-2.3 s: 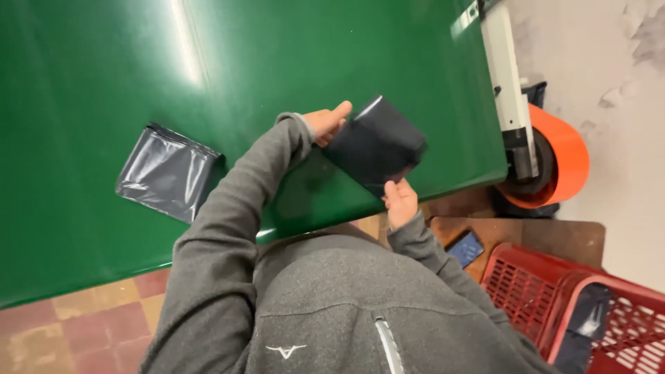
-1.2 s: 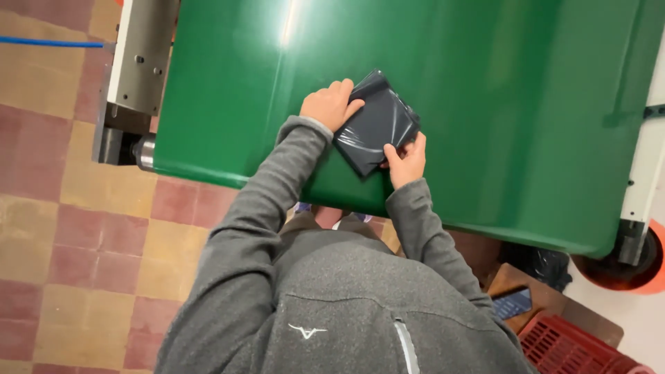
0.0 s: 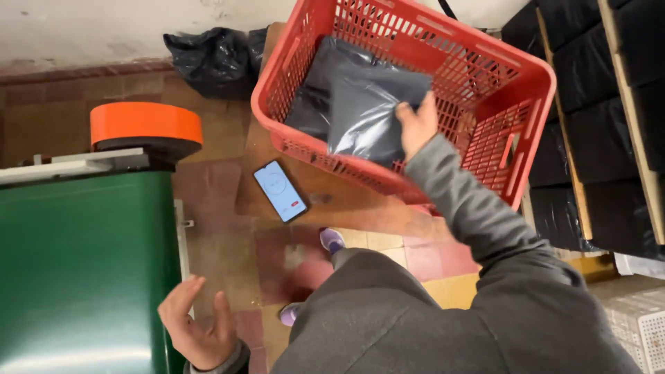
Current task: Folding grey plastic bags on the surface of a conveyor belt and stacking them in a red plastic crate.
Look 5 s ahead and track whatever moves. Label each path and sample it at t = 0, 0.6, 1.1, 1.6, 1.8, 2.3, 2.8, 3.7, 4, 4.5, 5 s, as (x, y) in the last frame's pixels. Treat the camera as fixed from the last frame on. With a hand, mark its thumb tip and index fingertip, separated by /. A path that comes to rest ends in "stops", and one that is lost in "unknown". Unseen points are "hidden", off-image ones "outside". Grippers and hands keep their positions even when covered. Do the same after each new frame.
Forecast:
folded grey plastic bag: (374, 110) (306, 111) (325, 102) hidden hidden hidden hidden hidden hidden hidden hidden
left hand: (220, 289)/(195, 285) (224, 292)/(205, 286) (213, 324)/(191, 324) outside outside outside outside outside outside outside outside
right hand: (398, 106)/(409, 86) (327, 107)/(338, 101) (340, 100)/(348, 107) (151, 324)/(119, 319) outside outside outside outside outside outside outside

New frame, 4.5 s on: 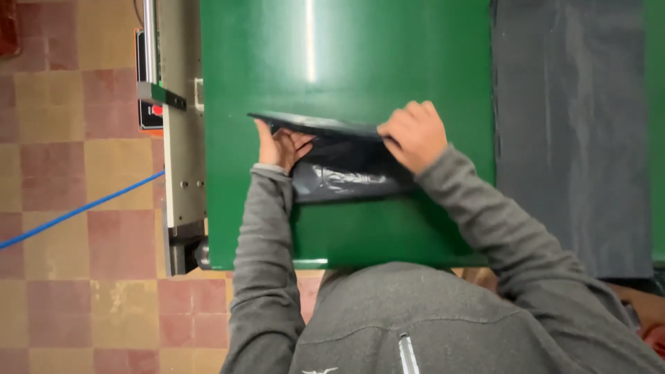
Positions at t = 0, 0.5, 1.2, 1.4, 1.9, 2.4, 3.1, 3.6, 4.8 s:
grey plastic bag: (341, 158) (339, 181) (372, 174) (373, 176) (366, 181) stops
grey plastic bag: (572, 130) (572, 130) (572, 130) (572, 130) (543, 145) (545, 172) (522, 173) (517, 188) (556, 208)
left hand: (258, 120)/(302, 123) (298, 212)/(291, 187) (346, 164)/(343, 165) (355, 165)/(340, 162) (509, 266)/(539, 256) (535, 213)/(526, 209) (523, 107)/(513, 87) (439, 158)/(463, 156) (565, 192)/(544, 192)
right hand: (386, 138)/(384, 131) (389, 202)/(383, 193) (386, 190)/(381, 179) (383, 191)/(382, 188) (590, 280)/(619, 249) outside/(663, 209) (582, 107)/(592, 86) (640, 201)/(641, 189) (573, 245)/(572, 228)

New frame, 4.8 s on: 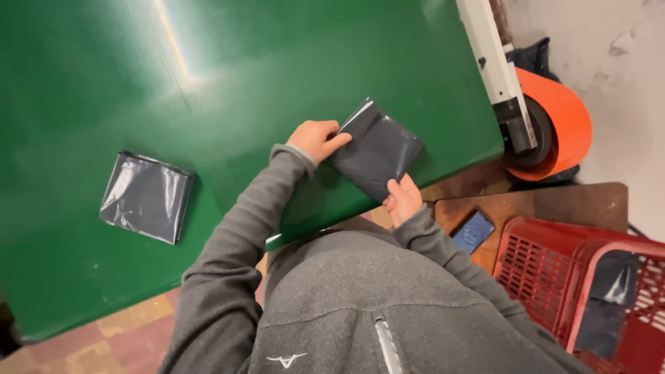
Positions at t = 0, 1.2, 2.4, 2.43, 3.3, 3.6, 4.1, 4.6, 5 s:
grey plastic bag: (376, 150) (183, 175) (609, 333) (604, 329) (641, 316) hidden hidden hidden hidden
grey plastic bag: hidden hidden hidden hidden hidden hidden outside outside (41, 204)
left hand: (348, 139)/(340, 143) (136, 178)/(106, 165) (445, 308)/(462, 299) (435, 302)/(451, 292) (345, 285)/(341, 274) (235, 267)/(228, 274) (163, 301)/(147, 309) (181, 286)/(148, 264) (138, 291)/(109, 272)
right hand: (391, 181)/(388, 165) (196, 196)/(198, 175) (622, 357)/(636, 361) (614, 351)/(627, 355) (653, 336)/outside (333, 267)/(341, 253) (213, 266)/(199, 252) (201, 273)/(173, 244) (204, 265)/(171, 239)

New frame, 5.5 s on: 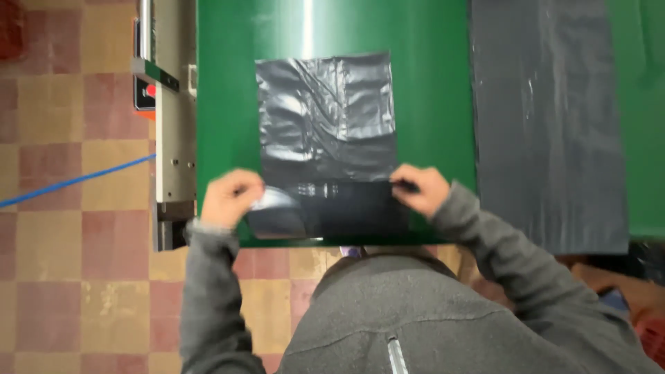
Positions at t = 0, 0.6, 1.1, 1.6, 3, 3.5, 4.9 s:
grey plastic bag: (327, 148) (328, 118) (326, 118) (316, 156) (358, 166) stops
grey plastic bag: (548, 125) (548, 125) (548, 125) (548, 125) (528, 138) (513, 133) (490, 148)
left hand: (259, 192)/(258, 189) (261, 101)/(253, 106) (285, 102)/(307, 108) (257, 154)/(249, 138) (480, 248)/(507, 229) (506, 220)/(501, 216) (431, 110)/(461, 110)
right hand: (395, 193)/(392, 180) (365, 77)/(369, 50) (356, 80)/(356, 74) (369, 181)/(364, 175) (548, 253)/(573, 217) (627, 214)/(622, 202) (582, 159)/(584, 152)

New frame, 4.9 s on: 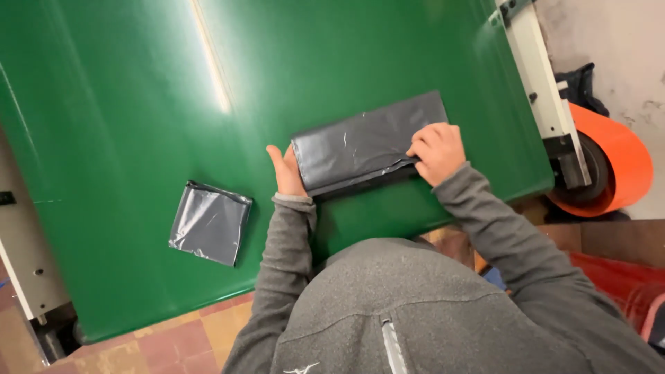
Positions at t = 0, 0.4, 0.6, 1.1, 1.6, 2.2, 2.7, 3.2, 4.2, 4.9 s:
grey plastic bag: (366, 145) (370, 146) (375, 148) (405, 159) (430, 155) (268, 182) (253, 221) (584, 305) (569, 333) hidden
left hand: (267, 145)/(306, 129) (339, 205)/(334, 190) (344, 213)/(343, 210) (374, 140)/(376, 157) (381, 196)/(372, 182) (205, 202)/(179, 190) (245, 249)/(245, 233) (517, 353)/(538, 348) (464, 317)/(473, 302) (344, 285)/(337, 287)
right hand: (418, 157)/(413, 152) (416, 178)/(409, 170) (383, 207)/(369, 189) (425, 193)/(421, 191) (427, 184)/(433, 172) (263, 212)/(269, 193) (258, 259)/(259, 219) outside (565, 324)/(607, 327) outside/(661, 351)

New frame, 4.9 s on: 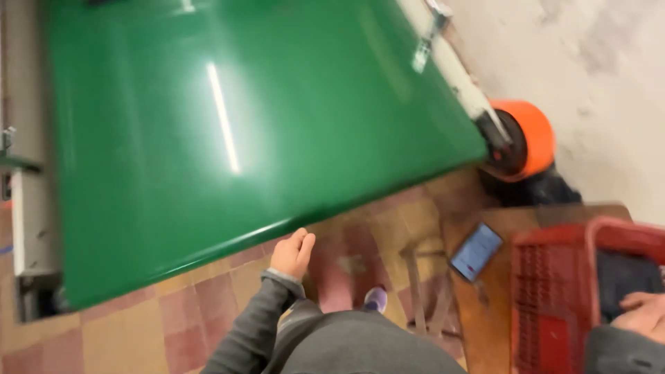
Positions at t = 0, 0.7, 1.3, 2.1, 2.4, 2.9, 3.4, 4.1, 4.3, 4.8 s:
grey plastic bag: hidden (73, 85) (126, 179) (118, 152) (181, 153) (180, 143) (149, 162) (153, 174) (171, 177) (213, 183)
left hand: (311, 236)/(306, 244) (193, 262)/(174, 248) (218, 272)/(197, 235) (100, 203)/(98, 201) (114, 122)/(112, 123) (120, 111)/(103, 104) (92, 165)/(140, 157) (136, 222)/(136, 215) (166, 238)/(166, 235) (195, 181)/(182, 190)
right hand: (633, 294)/(613, 299) (267, 195)/(269, 189) (247, 208)/(254, 218) (268, 163)/(263, 179) (224, 98)/(228, 109) (204, 107)/(208, 93) (193, 158)/(186, 152) (187, 203)/(174, 190) (181, 226)/(166, 212) (247, 204)/(246, 204)

